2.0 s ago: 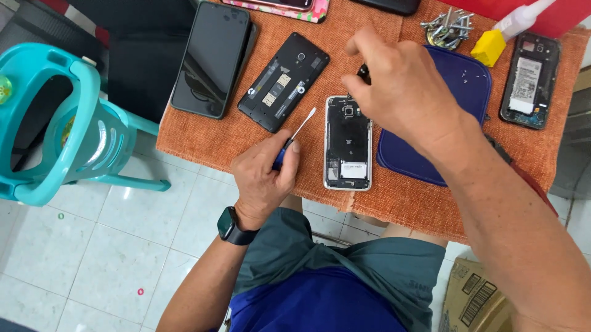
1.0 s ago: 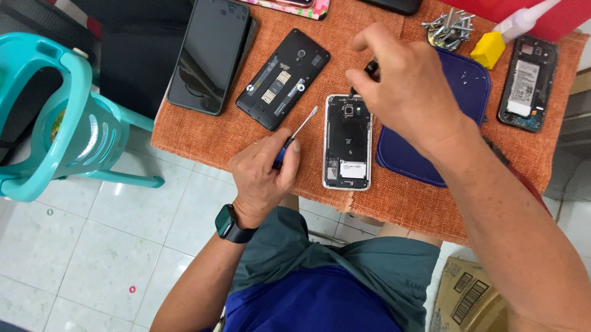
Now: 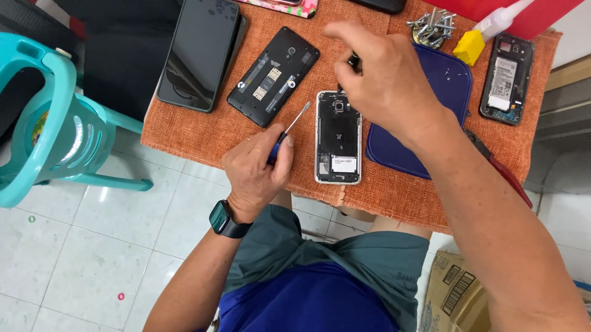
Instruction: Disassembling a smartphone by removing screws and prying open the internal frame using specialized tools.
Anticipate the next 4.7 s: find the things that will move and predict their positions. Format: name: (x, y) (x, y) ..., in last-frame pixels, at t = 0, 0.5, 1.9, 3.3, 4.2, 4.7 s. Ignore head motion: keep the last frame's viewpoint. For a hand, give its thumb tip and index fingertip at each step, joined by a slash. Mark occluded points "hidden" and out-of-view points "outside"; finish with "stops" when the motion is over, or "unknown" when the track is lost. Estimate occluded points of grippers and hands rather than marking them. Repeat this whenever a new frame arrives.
blue-handled flat screwdriver: (285, 134) (287, 133) (287, 133) (314, 116) (320, 113) (333, 115)
black precision screwdriver: (351, 66) (356, 65) (358, 70) (443, 114) (452, 117) (452, 111)
left hand: (287, 135)/(284, 129) (287, 135)/(284, 130) (289, 135)/(286, 129) (317, 120)/(320, 110) (321, 123)/(326, 107) (330, 118)/(339, 107)
right hand: (347, 61)/(326, 33) (345, 58)/(334, 29) (341, 59)/(346, 48) (453, 101)/(466, 85) (462, 102)/(475, 86) (453, 106)/(486, 79)

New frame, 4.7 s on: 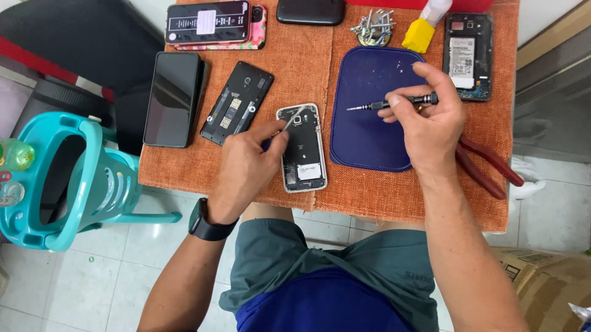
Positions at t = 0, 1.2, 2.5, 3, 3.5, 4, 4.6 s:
blue-handled flat screwdriver: (283, 130) (269, 133) (282, 201) (294, 198) stops
black precision screwdriver: (392, 103) (405, 102) (390, 118) (384, 155) (381, 158) (373, 169) (368, 168)
left hand: (279, 133)/(287, 122) (272, 135)/(274, 129) (286, 210)/(284, 195) (295, 206)/(294, 192) stops
right hand: (393, 98)/(413, 67) (410, 90)/(430, 63) (392, 102)/(408, 73) (382, 137)/(401, 114) (377, 142)/(398, 118) (363, 155)/(384, 131) (357, 156)/(376, 131)

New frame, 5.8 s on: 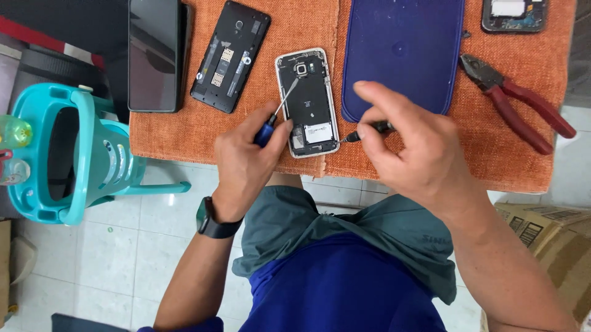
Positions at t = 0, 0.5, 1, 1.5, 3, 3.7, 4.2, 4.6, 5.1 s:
blue-handled flat screwdriver: (276, 113) (289, 101) (292, 100) (291, 102) (288, 101) (287, 101) (287, 104) (288, 102) (289, 99)
black precision screwdriver: (366, 133) (356, 133) (344, 133) (334, 144) (350, 129) hidden hidden hidden (348, 130)
left hand: (287, 124)/(278, 107) (302, 112)/(286, 89) (300, 111)/(284, 91) (298, 110)/(281, 93) (293, 111)/(280, 95) (294, 109)/(285, 92) (294, 110)/(286, 96) (295, 108)/(286, 95) (295, 107)/(282, 93)
right hand: (370, 118)/(363, 86) (333, 121)/(332, 108) (332, 121)/(310, 107) (345, 137)/(302, 123) (333, 122)/(325, 99) (341, 128)/(312, 108) (338, 123)/(315, 101) (342, 131)/(316, 110) (346, 128)/(316, 105)

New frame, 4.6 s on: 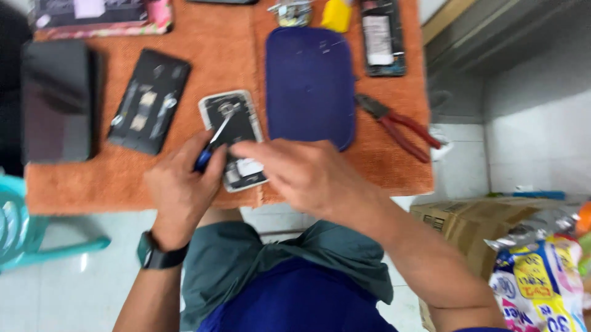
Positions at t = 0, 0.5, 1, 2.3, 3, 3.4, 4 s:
right hand: (266, 163)/(239, 147) (270, 159)/(239, 142) (259, 160)/(243, 136) (265, 168)/(246, 135) (271, 166)/(244, 143) (263, 163)/(249, 142) (263, 162)/(255, 144)

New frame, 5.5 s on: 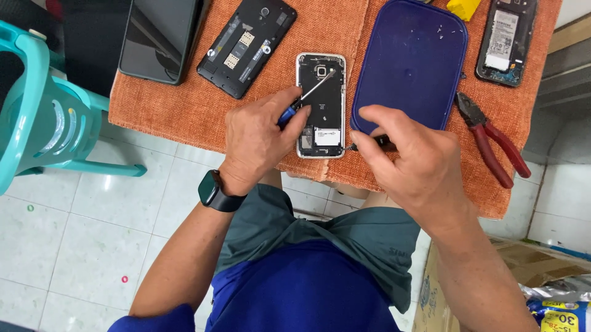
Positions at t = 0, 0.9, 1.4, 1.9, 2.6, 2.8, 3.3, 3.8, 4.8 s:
blue-handled flat screwdriver: (303, 99) (302, 99) (301, 98) (302, 98) (304, 100) (301, 105) (310, 167) (314, 165) (317, 164)
black precision screwdriver: (377, 141) (378, 142) (380, 144) (379, 143) (382, 138) (395, 137) (420, 146) stops
left hand: (305, 108)/(296, 91) (306, 107)/(297, 90) (306, 107)/(295, 90) (305, 107)/(296, 91) (306, 108)/(298, 92) (306, 113)/(299, 97) (309, 176)/(309, 159) (318, 172)/(317, 157) (316, 171)/(317, 158)
right hand: (355, 130)/(364, 115) (363, 135)/(366, 111) (367, 133)/(374, 112) (354, 132)/(372, 116) (368, 131)/(373, 103) (393, 125)/(405, 96) (432, 135)/(454, 117) (430, 135)/(447, 116) (426, 138)/(455, 114)

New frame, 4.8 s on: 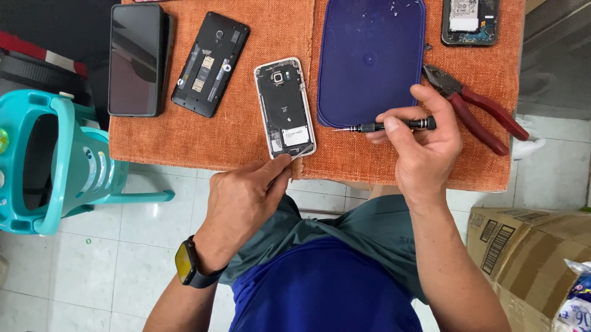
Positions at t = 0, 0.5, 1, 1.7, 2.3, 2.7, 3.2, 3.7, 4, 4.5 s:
blue-handled flat screwdriver: (287, 163) hidden hidden hidden (362, 37) (367, 35) (363, 54) (358, 99) stops
black precision screwdriver: (386, 126) (385, 126) (397, 142) (454, 134) (446, 133) (447, 135) (448, 134) (423, 143) (411, 137) (404, 133)
tiny silver screw: hidden hidden hidden hidden hidden (395, 11) (397, 27) (398, 77) (398, 77) (391, 81)
left hand: (287, 171)/(286, 158) (251, 208)/(241, 238) unknown
right hand: (389, 119)/(413, 89) (395, 120)/(414, 89) (405, 142)/(437, 98) (463, 137)/(505, 94) (455, 132)/(485, 91) (458, 132)/(485, 92) (459, 131)/(487, 91) (413, 102)/(417, 79) (400, 89)/(394, 76) (396, 89)/(389, 83)

